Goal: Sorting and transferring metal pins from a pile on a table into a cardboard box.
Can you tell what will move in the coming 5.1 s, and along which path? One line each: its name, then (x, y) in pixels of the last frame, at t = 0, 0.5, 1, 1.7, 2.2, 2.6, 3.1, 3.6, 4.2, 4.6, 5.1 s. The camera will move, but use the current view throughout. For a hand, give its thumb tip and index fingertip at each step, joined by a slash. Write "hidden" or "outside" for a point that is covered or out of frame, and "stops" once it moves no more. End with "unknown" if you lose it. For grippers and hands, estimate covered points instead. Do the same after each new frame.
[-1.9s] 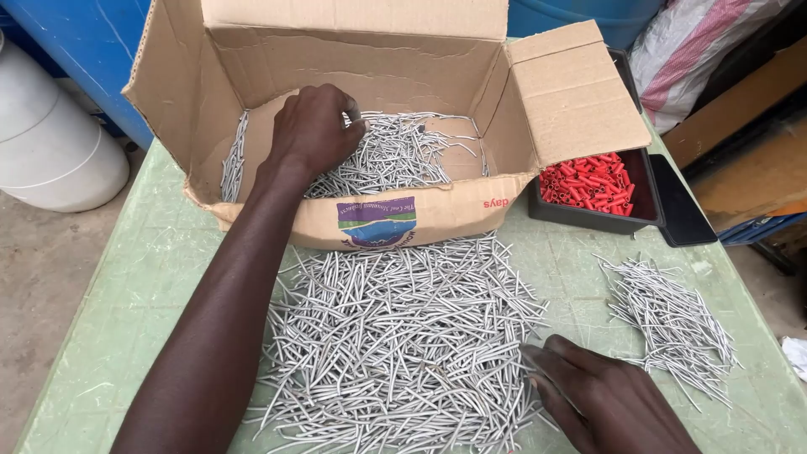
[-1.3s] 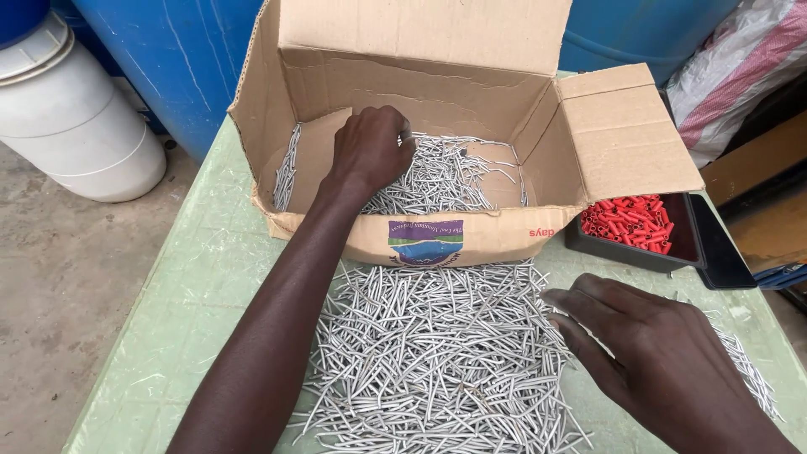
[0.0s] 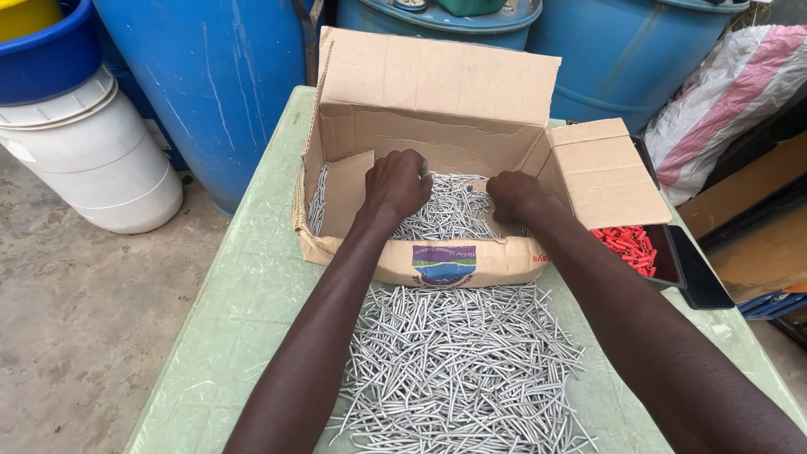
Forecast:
small bunch of metal pins: hidden hidden hidden hidden hidden hidden (451, 186) (449, 180) (481, 159) (503, 145) (468, 157)
left hand: (426, 178)/(422, 178) (427, 178)/(423, 177) (425, 179)/(422, 181) (408, 167)/(405, 164) (411, 179)/(416, 175) (428, 209)/(431, 203) (438, 192)/(438, 188) (445, 178)/(449, 165) (447, 185)/(454, 172) (456, 170)/(458, 163) (462, 160)/(444, 137)
right hand: (499, 212)/(497, 200) (491, 218)/(497, 208) (529, 281)/(520, 270) (459, 187)/(445, 174) (459, 198)/(455, 190) (470, 210)/(454, 198) (471, 196)/(455, 190) (454, 182)/(436, 182) (479, 158)/(457, 156) (501, 139)/(479, 129) (465, 153)/(453, 155)

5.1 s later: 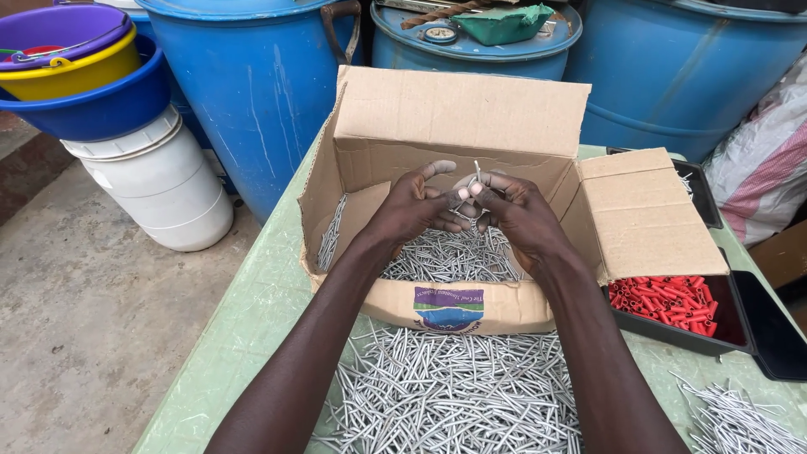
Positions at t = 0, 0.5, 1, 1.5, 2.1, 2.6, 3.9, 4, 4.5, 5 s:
small bunch of metal pins: (474, 193) (494, 193) (492, 201) (482, 196) (503, 195) (499, 196) (489, 195) (489, 195) (464, 205) (466, 205)
left hand: (466, 196)/(452, 171) (415, 246)/(429, 234) (438, 213)/(445, 207) (463, 215)/(470, 206) (457, 205)/(464, 199) (434, 240)/(440, 233) (433, 261)/(449, 256) (443, 260)/(452, 255) (455, 199)/(460, 190) (429, 204)/(438, 199)
right hand: (469, 189)/(457, 191) (493, 186)/(474, 187) (488, 196)/(474, 193) (468, 197)/(460, 195) (502, 174)/(491, 183) (496, 175)/(481, 183) (484, 187)/(472, 202) (482, 187)/(471, 203) (460, 204)/(458, 226) (462, 211)/(459, 237)

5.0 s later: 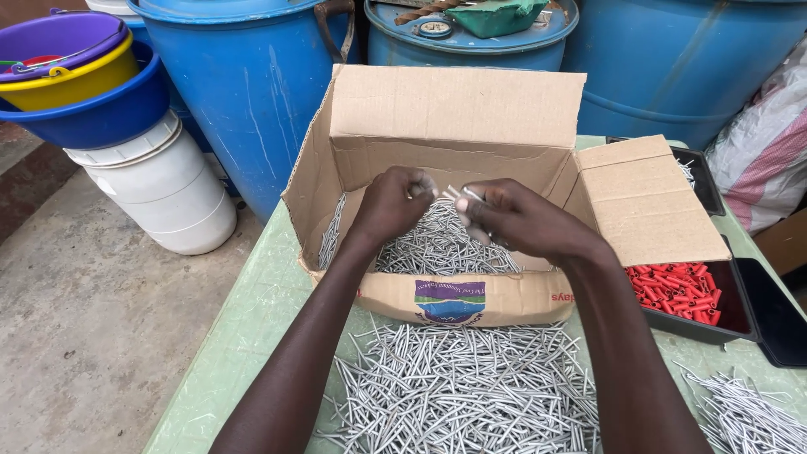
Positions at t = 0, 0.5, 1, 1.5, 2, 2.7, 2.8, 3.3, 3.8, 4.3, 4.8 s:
large clump of metal pins: hidden hidden hidden hidden hidden hidden hidden (417, 249) (430, 216) (458, 204) (458, 233)
left hand: (428, 198)/(437, 193) (389, 246)/(415, 249) (412, 265)/(424, 252) (423, 229)/(435, 225) (405, 186)/(418, 168) (408, 193)/(414, 197) (405, 191)/(411, 194) (405, 188)/(412, 177) (401, 181)/(404, 163) (396, 171)/(399, 149) (418, 200)/(419, 183)
right hand: (460, 205)/(457, 230) (489, 353)/(463, 289) (538, 286)/(512, 227) (525, 265)/(509, 218) (445, 287)/(402, 225) (433, 267)/(440, 260) (431, 267)/(439, 259) (423, 272)/(417, 227) (439, 243)/(439, 208) (463, 202)/(473, 184) (509, 203)/(509, 187)

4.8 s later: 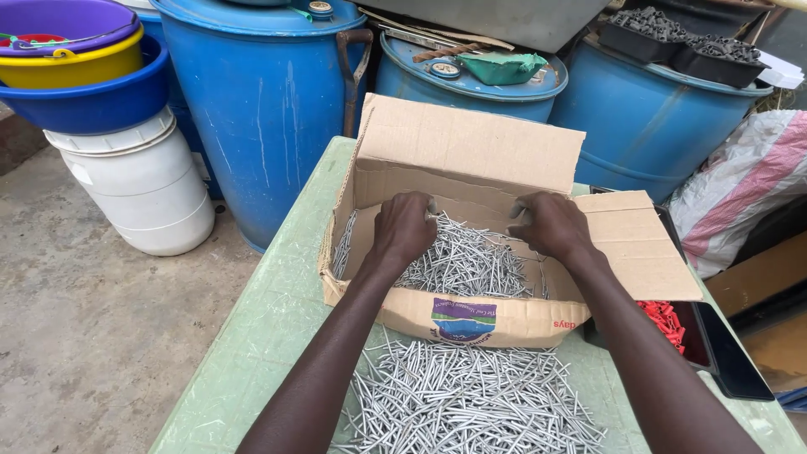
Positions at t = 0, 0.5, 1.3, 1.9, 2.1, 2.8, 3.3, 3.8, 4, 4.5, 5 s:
small bunch of metal pins: hidden hidden (472, 230) (468, 230) (468, 232) (468, 230) (466, 229) (471, 230) (469, 227) (473, 223) (497, 370)
left hand: (431, 221)/(431, 207) (454, 263)/(445, 252) (467, 238)/(472, 225) (471, 226)/(471, 211) (471, 226)/(471, 212) (473, 225)/(471, 211) (459, 226)/(465, 212) (465, 223)/(469, 210) (464, 216)/(468, 205) (466, 222)/(471, 212) (452, 203)/(457, 203)
right hand: (511, 233)/(511, 218) (486, 263)/(480, 233) (482, 230)/(471, 212) (476, 242)/(464, 231) (475, 240)/(464, 237) (463, 242)/(461, 245) (468, 244)/(460, 251) (460, 239)/(453, 256) (461, 236)/(454, 253) (470, 232)/(465, 259) (497, 385)/(522, 385)

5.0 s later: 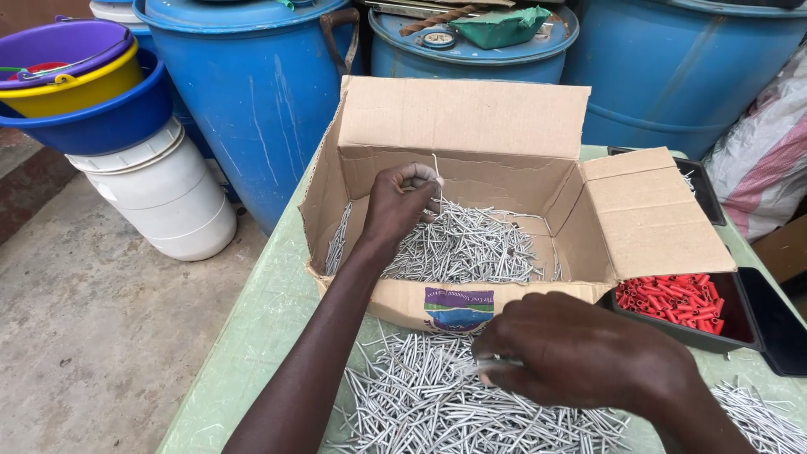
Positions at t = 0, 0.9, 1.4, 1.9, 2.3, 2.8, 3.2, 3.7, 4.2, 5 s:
bundle of metal pins: hidden hidden (480, 206) (477, 191) (469, 201) (479, 205) (491, 202) (491, 198) (499, 191) (472, 212)
left hand: (436, 186)/(442, 185) (429, 224)/(424, 222) (448, 211)/(449, 198) (451, 195)/(451, 180) (455, 215)/(466, 202) (457, 215)/(468, 204) (441, 196)/(452, 190) (444, 191)/(451, 173) (465, 199)/(466, 169) (458, 189)/(462, 178)
right hand: (485, 382)/(514, 381) (440, 254)/(468, 222) (488, 208)/(489, 196) (481, 195)/(482, 184) (466, 204)/(463, 196) (476, 196)/(466, 208) (486, 193)/(471, 198) (493, 187)/(471, 187) (496, 172)/(487, 179) (472, 194)/(468, 213)

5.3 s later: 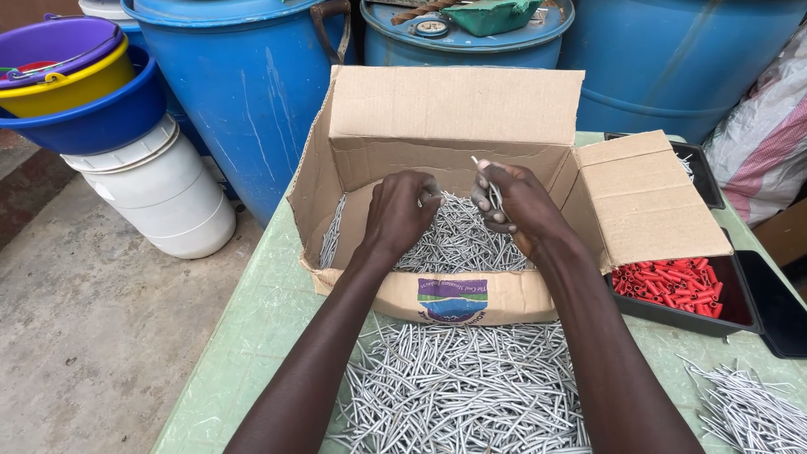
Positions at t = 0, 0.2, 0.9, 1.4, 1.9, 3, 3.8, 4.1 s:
bundle of metal pins: (490, 189) (498, 185) (513, 183) (513, 184) (509, 185) (472, 191) (481, 184) (515, 181)
left hand: (436, 203)/(439, 197) (434, 215)/(429, 214) (433, 183)/(443, 182) (432, 211)/(446, 208) (443, 197)/(448, 180) (455, 169)/(456, 158) (465, 173)/(460, 162) (445, 210)/(446, 198)
right hand: (477, 166)/(477, 185) (487, 158)/(485, 179) (507, 154)/(499, 169) (508, 154)/(498, 170) (501, 156)/(493, 167) (463, 180)/(455, 195) (475, 174)/(471, 183) (513, 146)/(496, 158)

